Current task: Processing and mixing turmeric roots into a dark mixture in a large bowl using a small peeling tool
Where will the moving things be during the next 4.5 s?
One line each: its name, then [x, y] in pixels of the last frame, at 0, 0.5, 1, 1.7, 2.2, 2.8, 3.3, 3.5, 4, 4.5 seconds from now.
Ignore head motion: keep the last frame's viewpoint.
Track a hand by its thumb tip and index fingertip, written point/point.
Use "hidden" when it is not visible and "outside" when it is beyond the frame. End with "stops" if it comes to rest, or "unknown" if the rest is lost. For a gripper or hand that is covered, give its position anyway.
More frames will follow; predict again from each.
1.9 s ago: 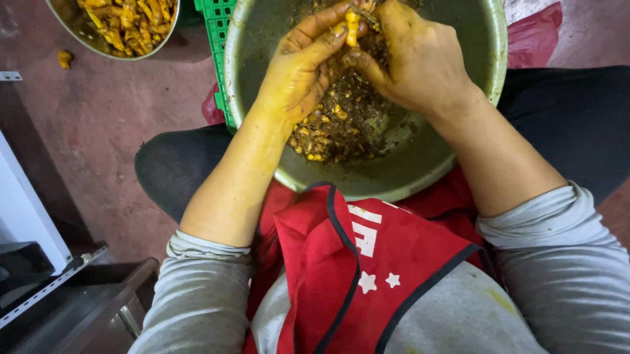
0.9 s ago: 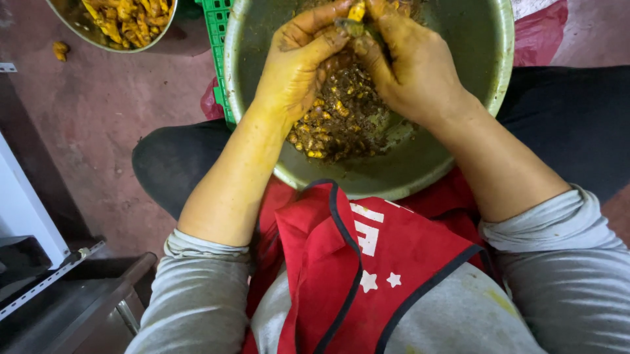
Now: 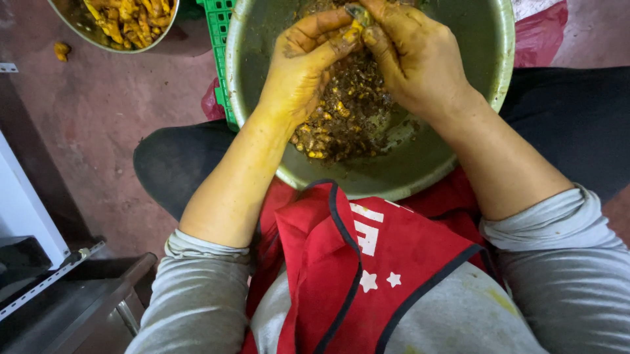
small metal paring knife: [360, 15] [362, 17] [360, 19] [355, 34] [359, 22] [358, 19] [357, 22] [354, 29] [359, 17] [359, 17]
left hand: [353, 42]/[350, 15] [355, 43]/[345, 14] [352, 41]/[326, 21] [346, 48]/[320, 29] [355, 44]/[321, 30] [355, 42]/[328, 34] [354, 38]/[329, 19] [351, 39]/[327, 12] [355, 40]/[326, 20] [349, 37]/[339, 12]
right hand: [369, 34]/[364, 3] [365, 35]/[356, 21] [365, 36]/[355, 1] [361, 46]/[354, 3] [367, 35]/[350, 8] [365, 34]/[348, 11] [361, 38]/[353, 5] [357, 42]/[353, 5] [366, 32]/[350, 6] [365, 31]/[354, 6]

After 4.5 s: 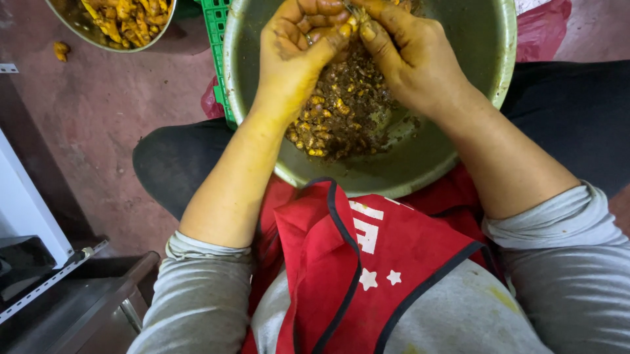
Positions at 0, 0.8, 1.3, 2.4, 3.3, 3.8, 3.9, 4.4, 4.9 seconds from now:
small yellow turmeric root: [348, 27] [346, 30] [344, 30] [349, 27] [348, 29] [348, 30] [345, 32] [356, 14] [340, 13]
left hand: [348, 34]/[337, 9] [350, 40]/[330, 15] [347, 39]/[332, 20] [346, 41]/[335, 27] [352, 41]/[337, 28] [343, 44]/[337, 35] [338, 48]/[335, 35] [354, 34]/[343, 14] [340, 27]/[329, 8]
right hand: [364, 28]/[352, 3] [362, 36]/[354, 3] [362, 34]/[345, 6] [357, 38]/[351, 3] [363, 30]/[346, 12] [362, 29]/[341, 17] [361, 37]/[348, 9] [367, 33]/[353, 7] [380, 9]/[377, 53]

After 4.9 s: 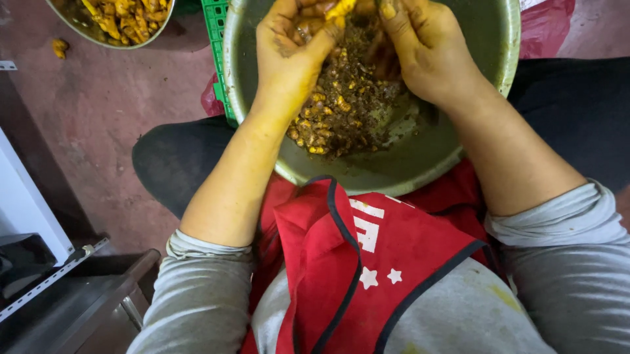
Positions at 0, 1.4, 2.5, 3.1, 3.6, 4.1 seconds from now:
small metal paring knife: hidden [367, 33] [367, 46] [371, 41] [372, 40] [367, 16]
small yellow turmeric root: [341, 9] [354, 33] [356, 42] [361, 38] [358, 38] [354, 17]
left hand: [341, 23]/[330, 4] [347, 30]/[355, 9] [351, 33]/[357, 22] [355, 37]/[363, 14] [353, 30]/[366, 13] [349, 36]/[353, 7]
right hand: [381, 5]/[378, 49] [355, 51]/[387, 37] [357, 66]/[369, 39] [357, 60]/[374, 30] [354, 63]/[374, 37] [379, 22]/[367, 6]

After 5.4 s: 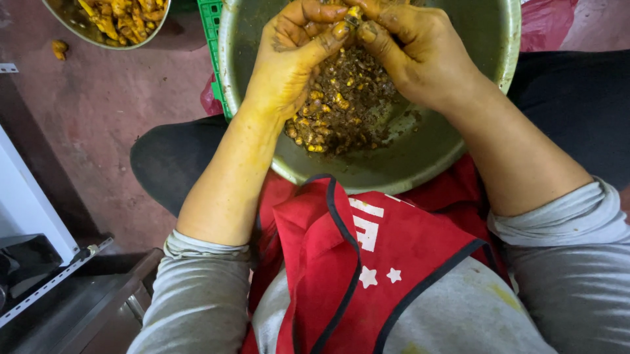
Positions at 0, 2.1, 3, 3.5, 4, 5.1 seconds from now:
small metal paring knife: [355, 22] [426, 82] [380, 33] [381, 23] hidden [362, 31]
left hand: [346, 34]/[335, 16] [308, 13]/[315, 3] [333, 64]/[338, 32] [342, 73]/[347, 57] [352, 20]/[356, 11] [355, 32]/[365, 14]
right hand: [359, 31]/[343, 10] [377, 1]/[387, 23] [391, 74]/[399, 22] [386, 63]/[395, 9] [361, 51]/[384, 18] [354, 45]/[386, 32]

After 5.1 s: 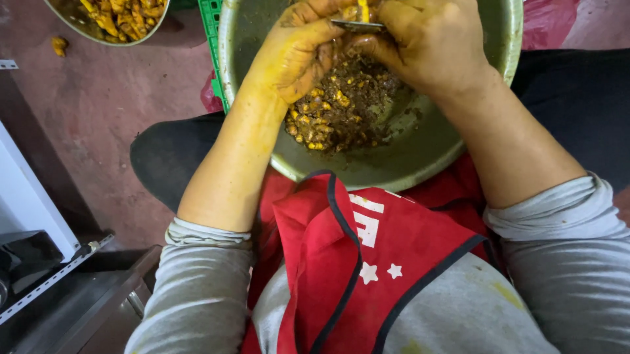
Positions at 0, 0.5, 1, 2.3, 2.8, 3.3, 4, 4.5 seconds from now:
small metal paring knife: [362, 26] [374, 10] [371, 8] hidden [371, 10] [362, 27] [366, 18] [360, 26]
right hand: [355, 39]/[387, 26] [352, 49]/[392, 14] [360, 45]/[379, 5] unknown

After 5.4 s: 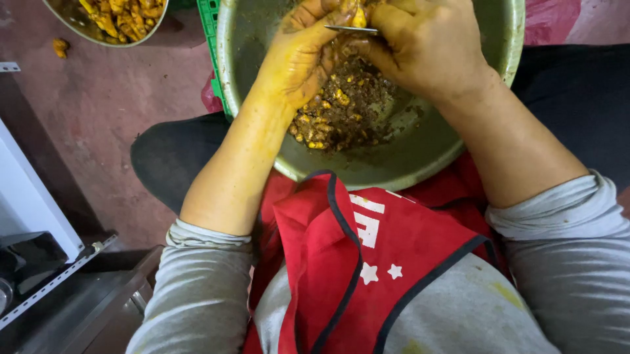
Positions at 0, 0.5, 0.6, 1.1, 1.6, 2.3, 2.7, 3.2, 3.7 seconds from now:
small metal paring knife: [357, 29] [357, 28] [368, 10] [355, 4] [349, 11] hidden hidden hidden hidden
small yellow turmeric root: [357, 16] [349, 12] [346, 11] [345, 8] [346, 8] [349, 8] [351, 11] [353, 15] [356, 19]
left hand: [350, 16]/[353, 8] [340, 5]/[344, 1] [340, 3]/[342, 2] [339, 4]/outside [342, 14]/outside [344, 10]/outside [348, 11]/outside [337, 7]/outside [349, 17]/[355, 13]
right hand: [356, 43]/[380, 24] [355, 42]/[374, 31] [359, 23]/[373, 9] [371, 12]/[392, 18] [361, 24]/[368, 24] [369, 9]/[387, 33] [366, 10]/[384, 36] [367, 12]/[377, 39] [349, 45]/[377, 7]

